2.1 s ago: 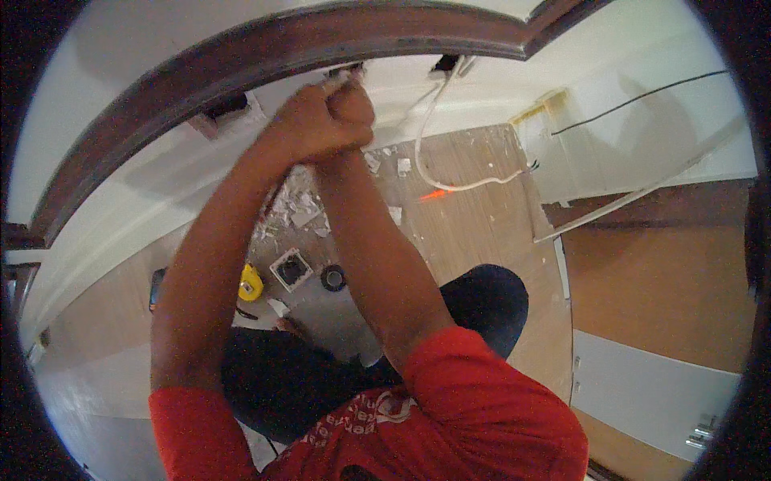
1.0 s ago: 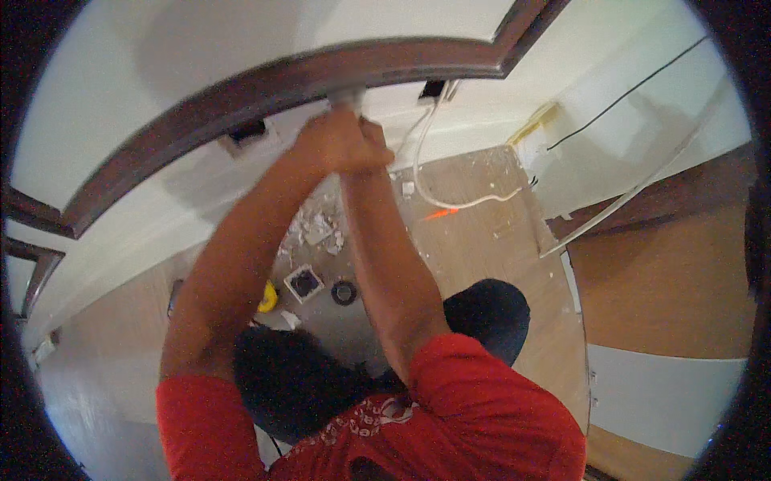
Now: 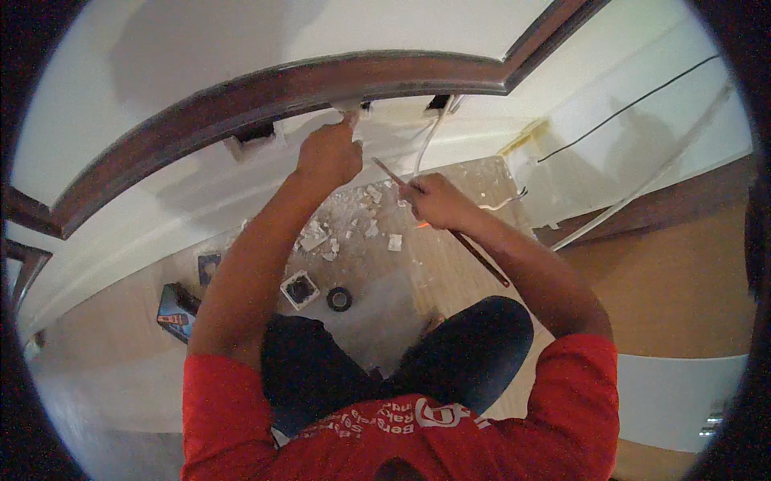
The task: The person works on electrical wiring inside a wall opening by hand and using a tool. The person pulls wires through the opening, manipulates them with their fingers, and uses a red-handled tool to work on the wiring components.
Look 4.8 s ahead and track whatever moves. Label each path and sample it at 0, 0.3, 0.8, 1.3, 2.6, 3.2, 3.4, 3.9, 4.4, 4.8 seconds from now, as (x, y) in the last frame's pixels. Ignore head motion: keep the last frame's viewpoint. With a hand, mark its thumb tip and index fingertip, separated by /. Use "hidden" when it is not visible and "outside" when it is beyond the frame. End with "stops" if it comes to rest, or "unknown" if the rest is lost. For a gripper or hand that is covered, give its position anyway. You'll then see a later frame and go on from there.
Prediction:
red-orange hacksaw blade: (451, 228) (409, 251) (418, 269) (435, 270) (447, 275) stops
white electrical cable: (419, 166) (419, 166) (419, 166) (419, 166) (505, 199) (469, 221) (460, 227) (462, 237) (476, 216) (468, 229)
left hand: (355, 150)/(347, 121) (366, 143)/(356, 115) (351, 159)/(341, 125) (354, 160)/(327, 122) (436, 166)/(412, 163) (442, 194)/(433, 193) (440, 186)/(425, 188) (468, 157)/(456, 154) (481, 126)/(476, 147) (477, 113)/(479, 123)
right hand: (402, 192)/(410, 204) (406, 257)/(417, 259) (414, 274)/(420, 275) (429, 254)/(431, 251) (581, 197)/(571, 188) (506, 132)/(505, 139) (504, 126)/(503, 136) (512, 132)/(510, 144) (492, 137)/(486, 149) (490, 135)/(477, 142)

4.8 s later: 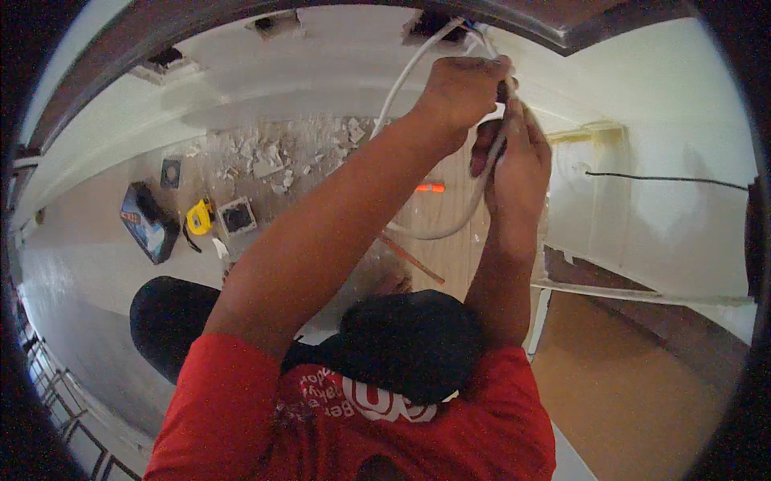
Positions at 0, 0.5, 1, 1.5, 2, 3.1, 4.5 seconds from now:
white electrical cable: (416, 234) (411, 221) (452, 176) (430, 181) (439, 178) (436, 182) (434, 173)
left hand: (508, 64)/(510, 82) (423, 115)/(406, 103) (462, 124)/(437, 101) (464, 122)/(435, 97) (372, 75)/(375, 81) (328, 70)/(340, 76) (329, 86)/(331, 88)
right hand: (513, 104)/(490, 108) (518, 125)/(527, 109) (493, 58)/(493, 46) (459, 40)/(471, 30) (463, 38)/(470, 32) (497, 34)/(504, 37) (464, 29)/(471, 31)

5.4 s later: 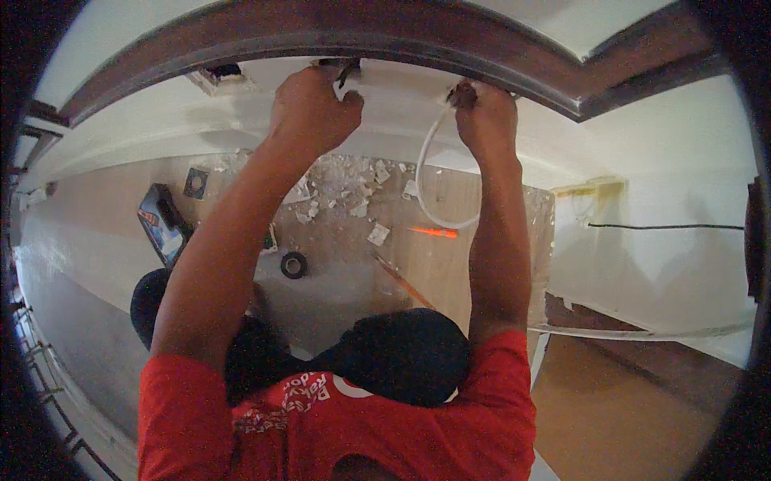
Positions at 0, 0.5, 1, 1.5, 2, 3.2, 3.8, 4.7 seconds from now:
white electrical cable: (431, 216) (438, 217) (438, 216) (437, 210) (452, 214) (468, 220) (458, 212) (444, 213)
left hand: (353, 94)/(336, 66) (349, 77)/(343, 73) (328, 94)/(309, 98) (328, 103)/(309, 102) (331, 106)/(318, 108) (356, 77)/(351, 75) (353, 87)/(356, 86) (313, 110)/(293, 117)
right hand: (468, 93)/(461, 90) (463, 90)/(458, 79) (469, 106)/(470, 92) (490, 139)/(490, 134) (500, 117)/(498, 113) (519, 122)/(518, 123) (513, 117)/(504, 124) (504, 143)/(498, 134)

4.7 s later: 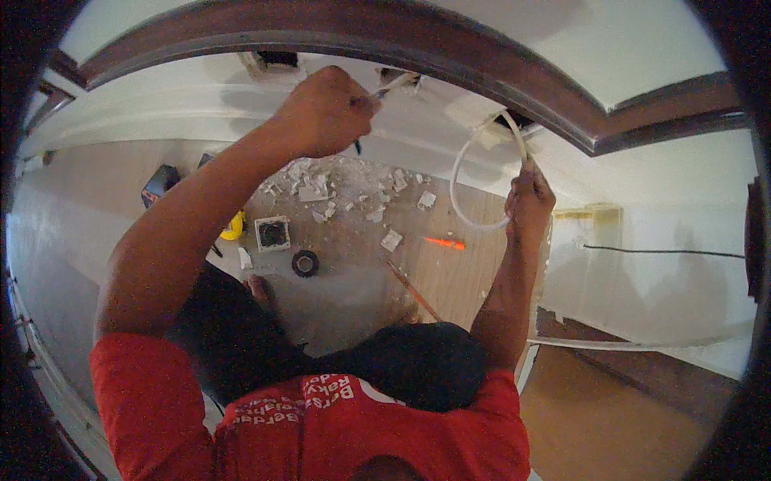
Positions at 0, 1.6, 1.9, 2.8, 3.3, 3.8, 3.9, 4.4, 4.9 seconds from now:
white electrical cable: (475, 225) (327, 114) (329, 109) (340, 112) (313, 123) (320, 122) (317, 127) (274, 147) (264, 148)
left hand: (373, 114)/(347, 117) (213, 225)/(215, 238) (207, 215)/(208, 227) (207, 212)/(203, 232) (180, 235)/(172, 249) (154, 255)/(144, 257) (146, 256)/(137, 258) (126, 281)/(115, 275) (125, 281)/(123, 275)
right hand: (527, 168)/(522, 160) (516, 157)/(506, 141) (477, 175)/(490, 160) (509, 165)/(528, 145) (500, 159)/(523, 134) (506, 146)/(524, 121) (507, 140)/(521, 117) (486, 123)/(492, 119) (491, 125)/(495, 121)

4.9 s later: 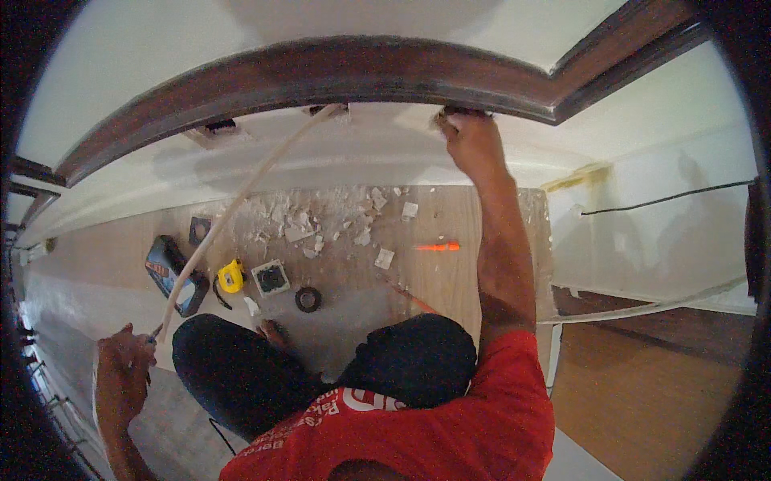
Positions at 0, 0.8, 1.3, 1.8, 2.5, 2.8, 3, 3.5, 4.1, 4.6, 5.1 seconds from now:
white electrical cable: (230, 210) (221, 215) (233, 265) (233, 262) (233, 240) (241, 237) (225, 214) (221, 230) (231, 203) (239, 230) (269, 248)
left hand: (141, 355)/(139, 351) (134, 364)/(136, 361) (108, 328)/(115, 327) (87, 200)/(96, 173) (152, 212)/(188, 196) (136, 230)/(182, 222) (122, 215)/(160, 201) (122, 217)/(157, 237) (119, 209)/(171, 199) (210, 231)/(237, 222) (247, 236)/(300, 241)
right hand: (440, 122)/(444, 117) (294, 220)/(273, 179) (271, 254)/(283, 232) (256, 279)/(264, 253) (251, 245)/(259, 227) (296, 209)/(293, 188) (278, 202)/(274, 178) (327, 136)/(323, 162) (429, 103)/(440, 89) (446, 75)/(443, 69) (452, 80)/(456, 71)

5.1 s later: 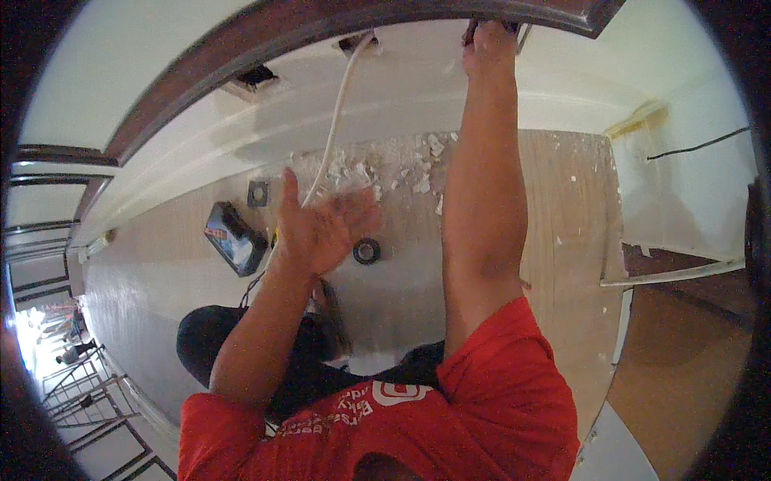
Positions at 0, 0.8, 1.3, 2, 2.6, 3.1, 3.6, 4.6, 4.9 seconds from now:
red-orange hacksaw blade: (524, 284) (524, 284) (524, 284) (485, 247) (354, 188) (334, 164) (321, 104) (263, 103) (271, 114)
white electrical cable: (317, 183) (347, 84) (329, 165) (313, 165) (291, 180) (295, 176) (321, 160) (318, 152) (325, 153)
left hand: (293, 171)/(351, 176) (362, 70)/(358, 73) (361, 122)/(364, 95) (326, 155)/(329, 165) (300, 157)/(321, 161) (305, 151)/(331, 152) (326, 156)/(339, 144) (318, 159)/(333, 151) (321, 160)/(335, 151)
right hand: (488, 9)/(491, 3) (483, 31)/(486, 22) (519, 142)/(522, 144) (484, 246)/(492, 239) (401, 81)/(398, 86) (396, 52)/(389, 62) (422, 25)/(413, 23) (384, 25)/(371, 25) (383, 38)/(376, 44)

